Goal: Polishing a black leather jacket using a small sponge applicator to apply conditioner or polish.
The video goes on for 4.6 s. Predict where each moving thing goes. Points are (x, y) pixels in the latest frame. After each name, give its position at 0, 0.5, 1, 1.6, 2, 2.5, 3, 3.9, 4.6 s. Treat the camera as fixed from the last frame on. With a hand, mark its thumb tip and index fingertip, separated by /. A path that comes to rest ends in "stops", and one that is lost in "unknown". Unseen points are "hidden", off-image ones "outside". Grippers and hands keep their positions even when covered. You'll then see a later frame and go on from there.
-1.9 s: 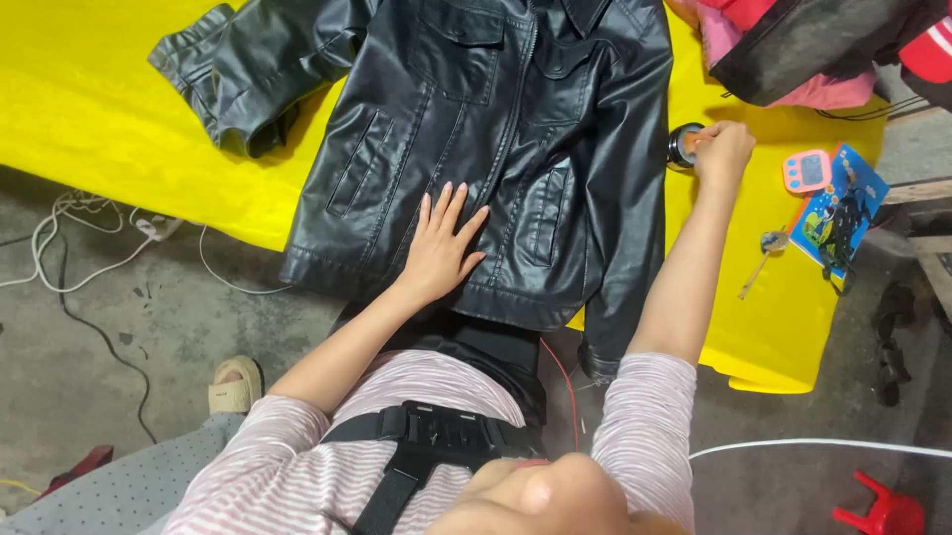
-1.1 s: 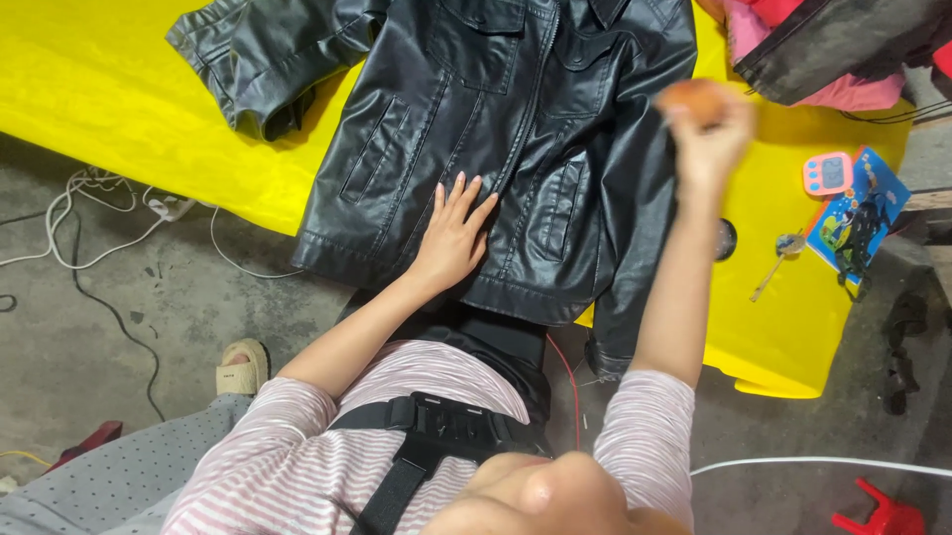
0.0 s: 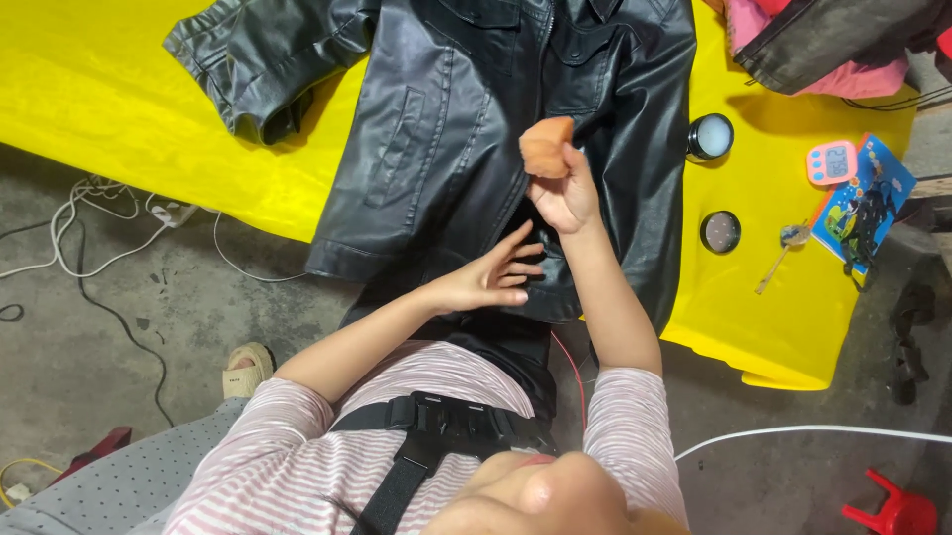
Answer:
orange sponge applicator: (546, 147) (538, 169) (496, 137) (499, 120) (505, 112) (499, 108) (488, 105) (508, 148) (653, 125)
left hand: (526, 303)/(532, 224) (513, 242)/(518, 208) (498, 243)/(484, 195) stops
right hand: (564, 138)/(549, 149) (544, 164)/(534, 161) (496, 143)/(501, 131) (505, 125)/(509, 116) (509, 113)/(511, 106) (494, 114)/(501, 102) (483, 114)/(490, 99) (511, 144)/(513, 142) (634, 128)/(644, 107)

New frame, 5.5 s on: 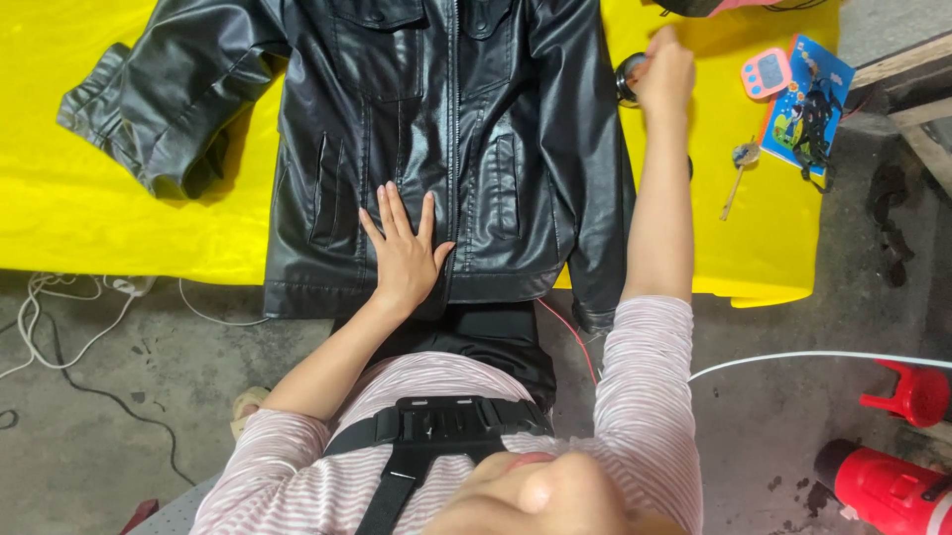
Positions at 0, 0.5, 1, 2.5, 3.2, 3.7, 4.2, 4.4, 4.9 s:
orange sponge applicator: (638, 73) (654, 66) (450, 142) (432, 183) (414, 158) (428, 174) (438, 106) (436, 169) (440, 101)
left hand: (454, 242)/(430, 192) (454, 242)/(429, 192) (437, 214)/(397, 150) stops
right hand: (650, 63)/(650, 51) (672, 56)/(659, 49) (453, 152)/(441, 129) (431, 196)/(428, 184) (415, 167)/(411, 155) (429, 187)/(423, 170) (439, 101)/(445, 96) (439, 185)/(437, 165) (443, 105)/(447, 94)

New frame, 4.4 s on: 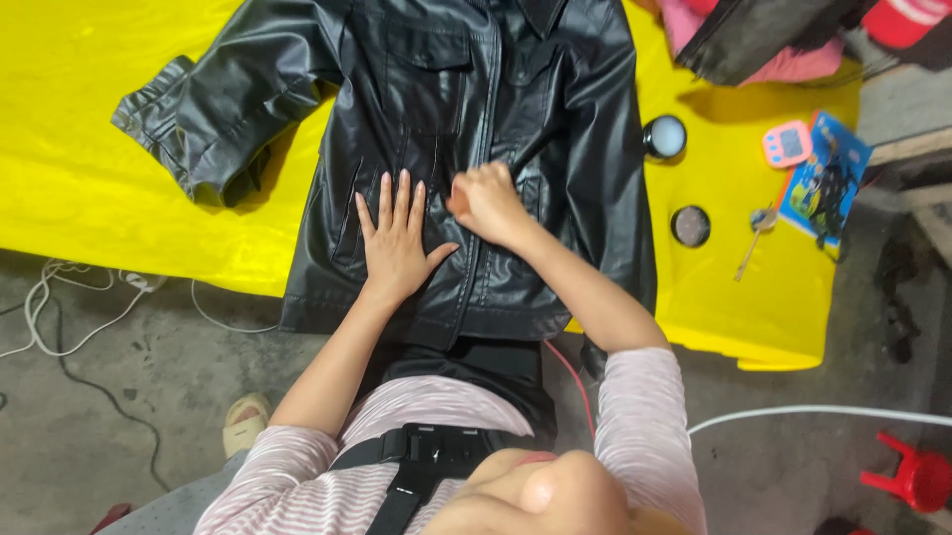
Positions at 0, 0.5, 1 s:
orange sponge applicator: (458, 201) (470, 138) (473, 151)
right hand: (460, 216)/(460, 197) (472, 142)/(478, 132) (470, 154)/(479, 146)

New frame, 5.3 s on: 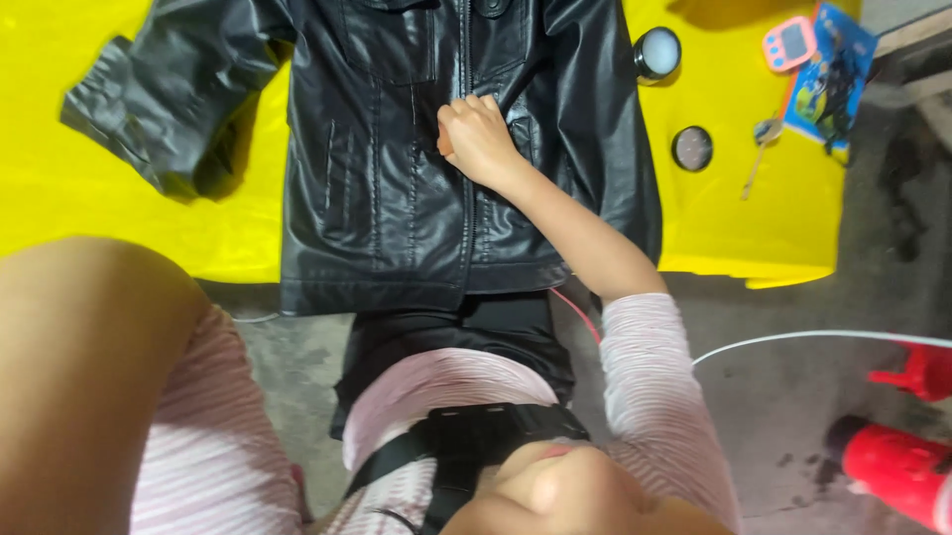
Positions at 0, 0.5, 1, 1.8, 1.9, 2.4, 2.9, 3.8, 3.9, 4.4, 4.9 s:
orange sponge applicator: (445, 143) (454, 120) (453, 128) (527, 83) (524, 118) (716, 95) (674, 64) (713, 58) (710, 59) (683, 31) (599, 30)
black leather jacket: (454, 123) (454, 123) (454, 123) (454, 123) (454, 123) (454, 123) (454, 123) (454, 123) (454, 123) (467, 135) (459, 171)
open black jar of polish: (656, 53) (656, 53) (656, 53) (656, 53) (656, 53) (656, 53) (656, 53) (708, 59) (705, 60) (716, 59) (733, 58)
right hand: (456, 141)/(452, 132) (462, 128)/(457, 108) (452, 133)/(452, 122) (505, 94)/(524, 75) (508, 129)/(525, 104) (705, 81)/(732, 96) (641, 67)/(696, 58) (717, 49)/(726, 49) (721, 43)/(725, 44) (665, 25)/(688, 16) (596, 20)/(604, 21)

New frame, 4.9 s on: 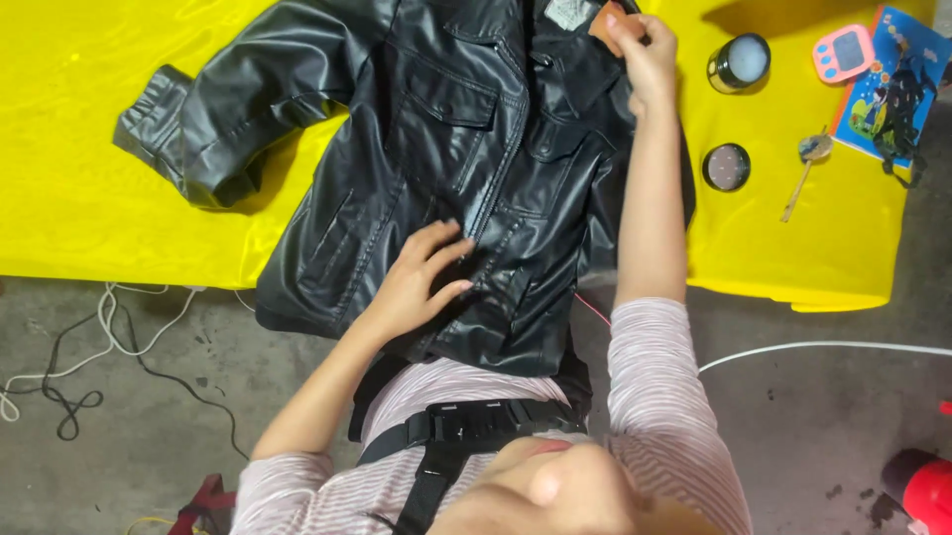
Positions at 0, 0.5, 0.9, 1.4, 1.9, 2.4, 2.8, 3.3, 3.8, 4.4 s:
orange sponge applicator: (614, 27) (572, 77) (606, 60) (620, 76) (594, 79) (548, 130) (585, 96) (542, 145) (562, 78) (542, 63)
left hand: (473, 287)/(475, 245) (434, 314)/(435, 256) (548, 98)/(545, 127) (539, 92)/(549, 77) (536, 96)/(553, 85) (529, 93)/(554, 95) (527, 94)/(558, 92) (526, 95)/(552, 98) (510, 88)/(546, 79) (498, 84)/(545, 74)
right hand: (611, 17)/(621, 17) (579, 72)/(580, 75) (614, 51)/(614, 56) (599, 84)/(633, 65) (587, 86)/(590, 74) (557, 121)/(548, 118) (576, 107)/(575, 99) (546, 137)/(542, 137) (553, 84)/(553, 73) (546, 66)/(542, 64)

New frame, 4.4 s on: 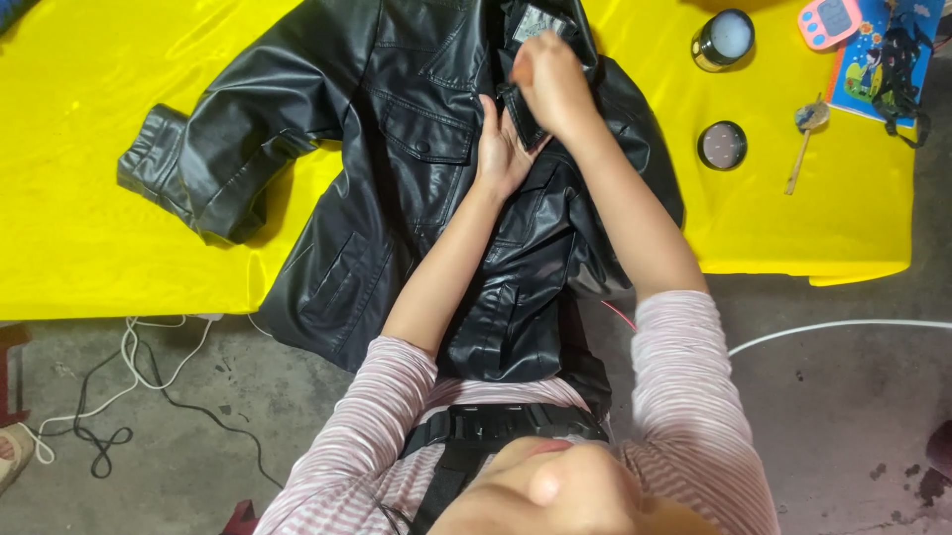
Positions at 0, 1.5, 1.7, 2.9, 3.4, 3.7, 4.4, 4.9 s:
orange sponge applicator: (521, 70) (663, 201) (656, 211) (636, 166) (546, 205) (549, 202) (553, 116) (491, 74)
black leather jacket: (458, 196) (457, 204) (457, 204) hidden (399, 185) (399, 186) (401, 168) (412, 168)
left hand: (481, 95)/(526, 80) (462, 141)/(450, 99) (345, 125)/(310, 78) unknown
right hand: (525, 72)/(521, 71) (656, 193)/(674, 185) (646, 204)/(664, 193) (630, 155)/(644, 153) (531, 202)/(546, 192) (535, 203)/(552, 191) (531, 133)/(559, 92) (495, 61)/(488, 56)

